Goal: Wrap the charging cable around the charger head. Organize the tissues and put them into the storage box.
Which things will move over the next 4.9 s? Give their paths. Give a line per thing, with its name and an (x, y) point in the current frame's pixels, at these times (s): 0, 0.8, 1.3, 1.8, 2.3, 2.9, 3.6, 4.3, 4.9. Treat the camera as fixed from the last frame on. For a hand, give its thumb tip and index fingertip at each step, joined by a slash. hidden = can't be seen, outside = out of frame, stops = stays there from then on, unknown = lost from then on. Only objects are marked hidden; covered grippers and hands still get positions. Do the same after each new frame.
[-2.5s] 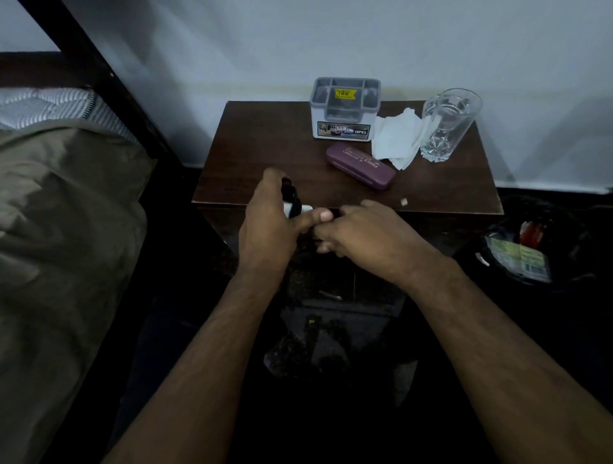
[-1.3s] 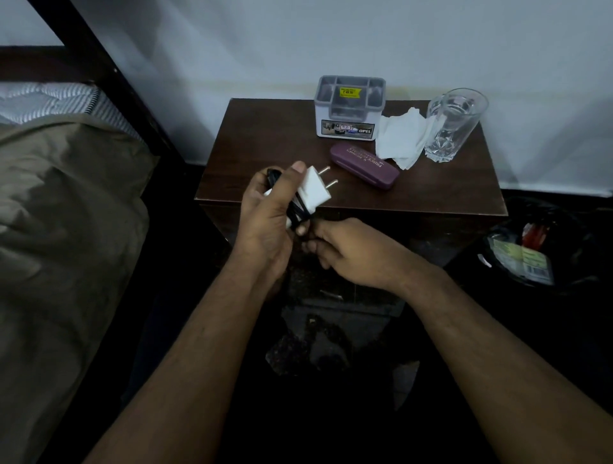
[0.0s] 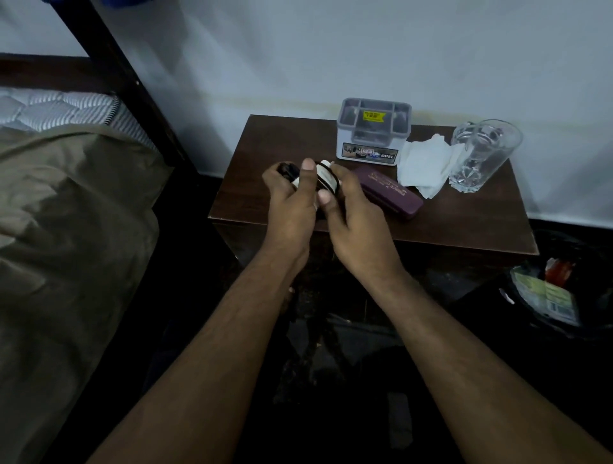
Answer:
white charger with black cable: (314, 180) (292, 144) (299, 140) (300, 139) (306, 138) stops
bunch of white tissues: (429, 165) (429, 165) (429, 165) (429, 165) (429, 165) (429, 165) (429, 165) (422, 175) (421, 175)
left hand: (307, 164)/(298, 170) (299, 154)/(290, 139) (297, 151)/(292, 123) (301, 154)/(282, 123) (307, 148)/(289, 117) (383, 179)/(372, 150) (411, 181)/(407, 184) (413, 184)/(408, 172) (416, 173)/(412, 173)
right hand: (322, 191)/(331, 165) (303, 160)/(303, 135) (304, 153)/(314, 121) (303, 159)/(314, 123) (316, 158)/(323, 123) (414, 193)/(424, 175) (416, 184)/(423, 171) (427, 185)/(436, 189) (423, 175)/(425, 181)

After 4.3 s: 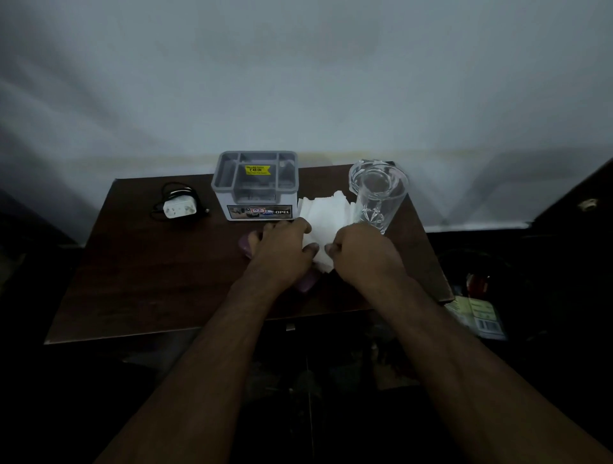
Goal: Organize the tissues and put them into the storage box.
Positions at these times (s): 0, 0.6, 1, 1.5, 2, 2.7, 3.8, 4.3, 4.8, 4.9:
bunch of white tissues: (325, 225) (322, 227) (313, 194) (305, 206) (302, 206) (302, 207) (288, 213) (319, 206) (303, 213) (305, 219)
left hand: (314, 241)/(307, 226) (312, 231)/(309, 231) (304, 189)/(301, 196) (294, 190)/(298, 181) (269, 186)/(288, 188) (273, 187)/(300, 190) (241, 178)/(291, 181) (278, 197)/(282, 194) (309, 213)/(303, 191) (310, 217)/(305, 193)
right hand: (327, 242)/(339, 242) (320, 233)/(325, 236) (324, 205)/(323, 198) (315, 194)/(328, 181) (330, 189)/(334, 184) (319, 192)/(323, 188) (287, 220)/(296, 210) (349, 173)/(345, 167) (310, 194)/(310, 185) (307, 198)/(309, 194)

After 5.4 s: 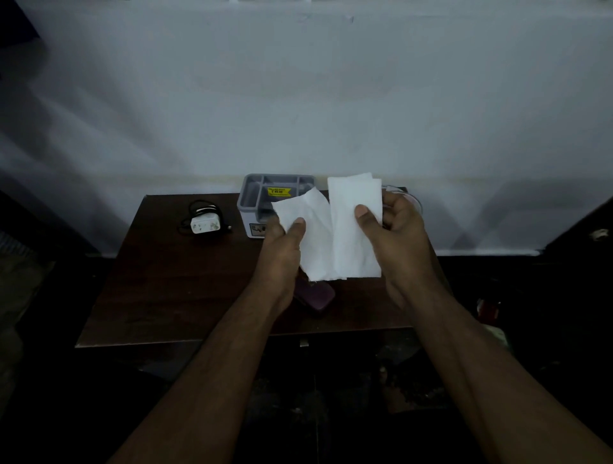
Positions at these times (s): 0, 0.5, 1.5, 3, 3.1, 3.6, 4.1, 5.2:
bunch of white tissues: (333, 230) (330, 238) (340, 221) (313, 234) (312, 235) (321, 228) (310, 239) (304, 243)
left hand: (301, 220)/(300, 208) (306, 213)/(324, 213) (314, 213)/(330, 215) (285, 199)/(289, 199) (284, 197)/(290, 198) (281, 198)/(285, 201) (271, 201)/(278, 206) (267, 206)/(281, 209)
right hand: (361, 204)/(370, 193) (334, 223)/(334, 210) (347, 208)/(346, 196) (331, 237)/(324, 220) (328, 247)/(322, 232) (351, 206)/(336, 194) (369, 198)/(366, 192) (316, 224)/(295, 215)

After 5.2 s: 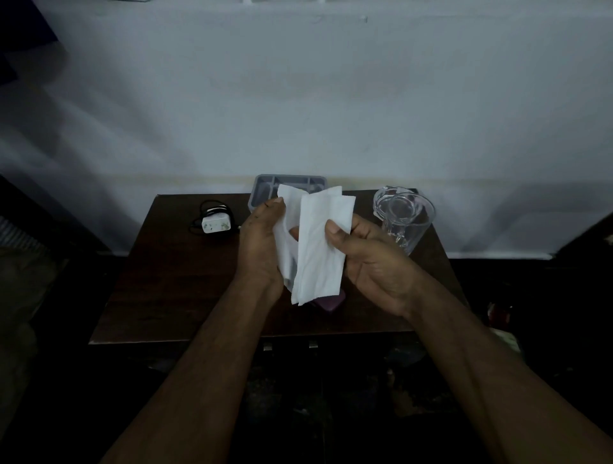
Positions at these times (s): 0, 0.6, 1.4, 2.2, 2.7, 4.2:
bunch of white tissues: (315, 244) (326, 230) (325, 232) (315, 244) (340, 225) (313, 237)
left hand: (279, 207)/(292, 209) (289, 205)/(290, 197) (289, 210)/(299, 206) (320, 222)/(327, 216) (287, 193)/(312, 206) (299, 217)/(301, 225)
right hand: (329, 226)/(308, 216) (368, 197)/(352, 193) (353, 206)/(348, 198) (316, 231)/(321, 206) (348, 204)/(348, 195) (332, 204)/(321, 210)

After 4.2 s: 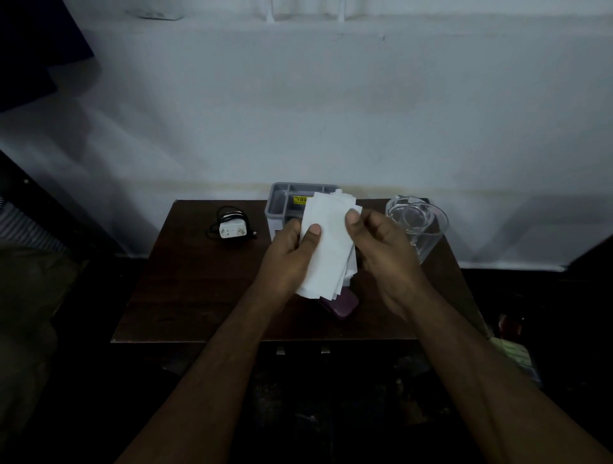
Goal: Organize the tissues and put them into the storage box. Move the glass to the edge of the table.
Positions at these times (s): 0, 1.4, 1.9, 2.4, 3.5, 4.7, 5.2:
bunch of white tissues: (329, 244) (357, 182) (351, 169) (350, 178) (339, 188) (347, 187) (347, 187)
purple eyeglass case: (340, 302) (340, 302) (340, 302) (340, 302) (340, 302) (319, 280) (313, 278)
left hand: (316, 225)/(316, 232) (288, 187)/(315, 186) (281, 181)/(310, 172) (292, 180)/(305, 173) (281, 184)/(300, 177) (310, 291)/(318, 268) (301, 289)/(300, 259)
right hand: (349, 213)/(337, 218) (350, 187)/(361, 186) (337, 178)/(350, 178) (340, 186)/(356, 186) (327, 209)/(340, 199) (319, 313)/(330, 273) (321, 300)/(321, 258)

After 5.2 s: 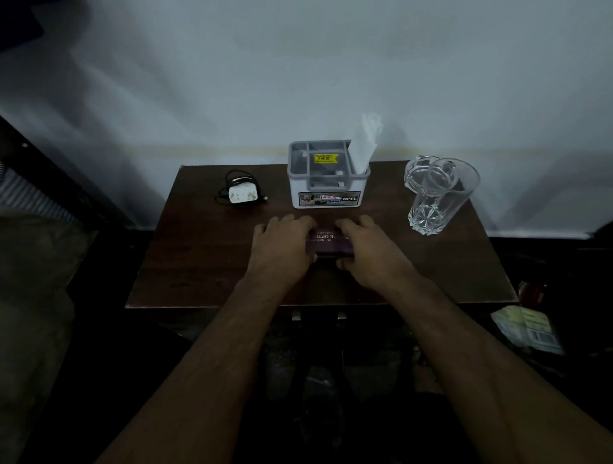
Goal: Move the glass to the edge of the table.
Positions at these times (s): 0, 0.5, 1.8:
clear drinking glass: (443, 196) (442, 194) (438, 162)
left hand: (316, 253)/(315, 222) (412, 215)/(403, 188) (396, 144)/(430, 139)
right hand: (337, 264)/(336, 221) (458, 178)/(466, 169) (427, 162)/(466, 133)

